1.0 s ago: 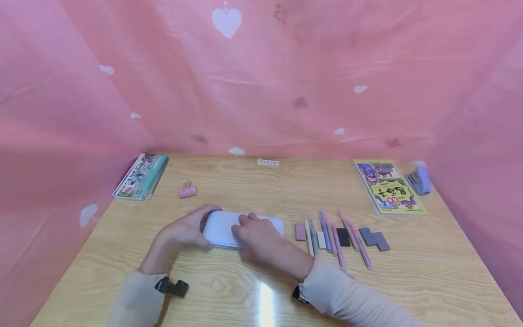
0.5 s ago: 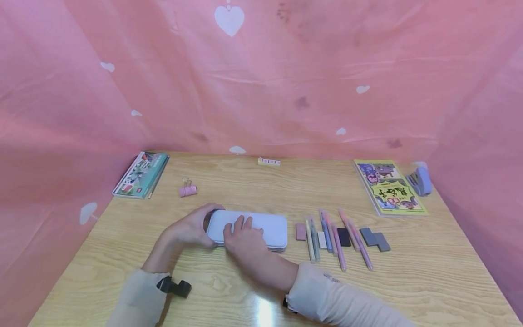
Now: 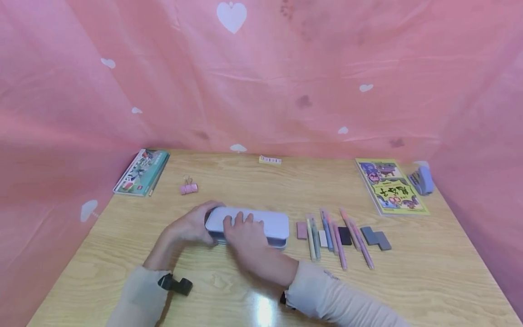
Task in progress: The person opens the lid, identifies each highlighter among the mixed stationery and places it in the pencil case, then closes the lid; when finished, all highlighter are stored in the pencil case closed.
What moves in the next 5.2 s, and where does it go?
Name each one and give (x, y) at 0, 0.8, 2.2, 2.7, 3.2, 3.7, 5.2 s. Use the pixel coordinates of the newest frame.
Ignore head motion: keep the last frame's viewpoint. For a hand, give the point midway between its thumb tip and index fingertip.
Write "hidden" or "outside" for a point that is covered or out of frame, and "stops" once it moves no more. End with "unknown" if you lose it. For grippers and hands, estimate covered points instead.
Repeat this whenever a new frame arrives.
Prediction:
pale yellow highlighter: (311, 239) hidden (311, 243) (314, 245) (315, 206) (254, 203) (236, 222)
left hand: (230, 225) (222, 205) stops
right hand: (244, 226) (257, 179) (321, 230) (321, 230) (319, 205) (255, 201) (284, 203)

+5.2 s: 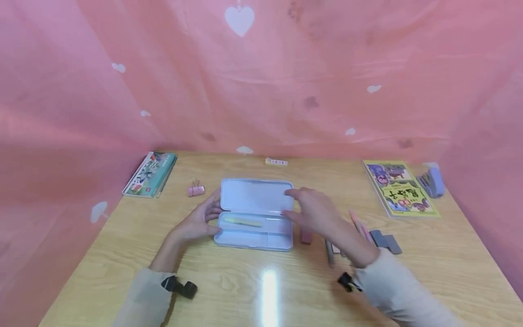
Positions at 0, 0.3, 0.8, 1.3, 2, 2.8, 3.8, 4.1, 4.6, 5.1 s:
gray-green highlighter: (329, 249) (329, 249) (327, 245) (326, 222) (278, 205) (244, 222) stops
right hand: (292, 205) (328, 206) (337, 234) (330, 217) (281, 203) (245, 219) (291, 205) (336, 201) (341, 224) (338, 230)

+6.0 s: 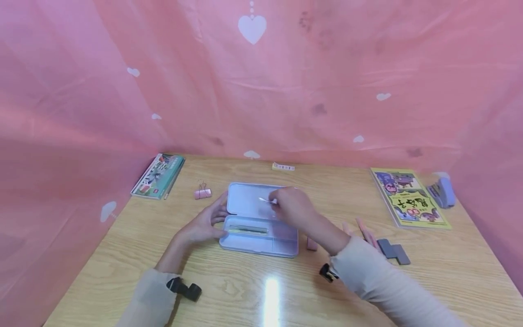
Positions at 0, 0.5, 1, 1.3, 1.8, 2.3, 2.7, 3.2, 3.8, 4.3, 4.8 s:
blue highlighter: (277, 204) (251, 216) (248, 223) stops
pink highlighter with orange tip: (349, 245) (349, 245) (349, 245) (349, 245) (349, 245) (349, 245) (350, 248) (345, 242) (317, 208) (252, 211) (249, 219)
right hand: (279, 205) (253, 217) (249, 226) (248, 227) (271, 206) (347, 206) (355, 236) (349, 237) (319, 208) (255, 211) (247, 219)

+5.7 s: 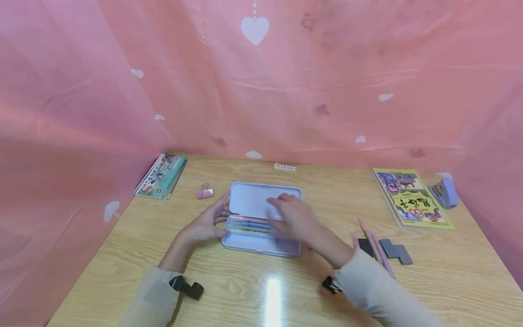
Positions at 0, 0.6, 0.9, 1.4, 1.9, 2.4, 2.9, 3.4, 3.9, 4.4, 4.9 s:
pink highlighter: (358, 251) (358, 251) (361, 256) (362, 240) (326, 220) (260, 219) (251, 226) stops
right hand: (277, 211) (359, 228) (365, 252) (364, 238) (321, 219) (262, 217) (252, 227) (250, 228) (298, 207) (368, 212) (370, 231)

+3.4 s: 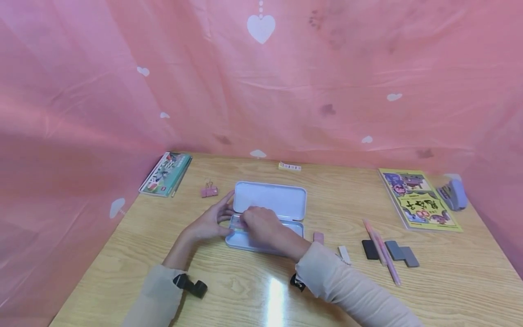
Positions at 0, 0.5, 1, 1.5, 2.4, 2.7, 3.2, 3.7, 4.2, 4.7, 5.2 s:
peach-pink highlighter: (375, 242) (375, 242) (375, 242) (375, 243) (376, 240) (378, 221) (319, 208) (283, 221) (276, 227) stops
right hand: (253, 228) (302, 208) (373, 214) (375, 232) (381, 234) (380, 222) (317, 207) (280, 219) (279, 228) (290, 219) (370, 213)

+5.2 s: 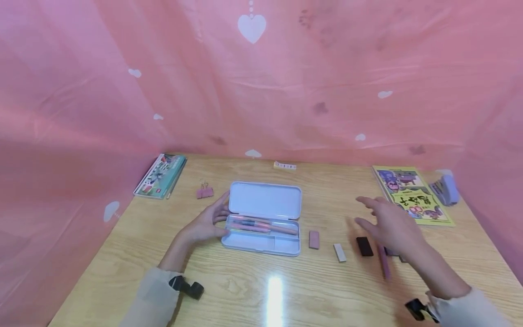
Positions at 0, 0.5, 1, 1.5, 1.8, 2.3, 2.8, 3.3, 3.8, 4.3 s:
pink-purple highlighter: (383, 259) (383, 259) (382, 254) (370, 231) (331, 217) (286, 215) (276, 223) stops
right hand: (363, 210) (386, 237) (385, 249) (370, 224) (324, 211) (284, 212) (276, 219) (279, 220) (309, 187) (305, 201)

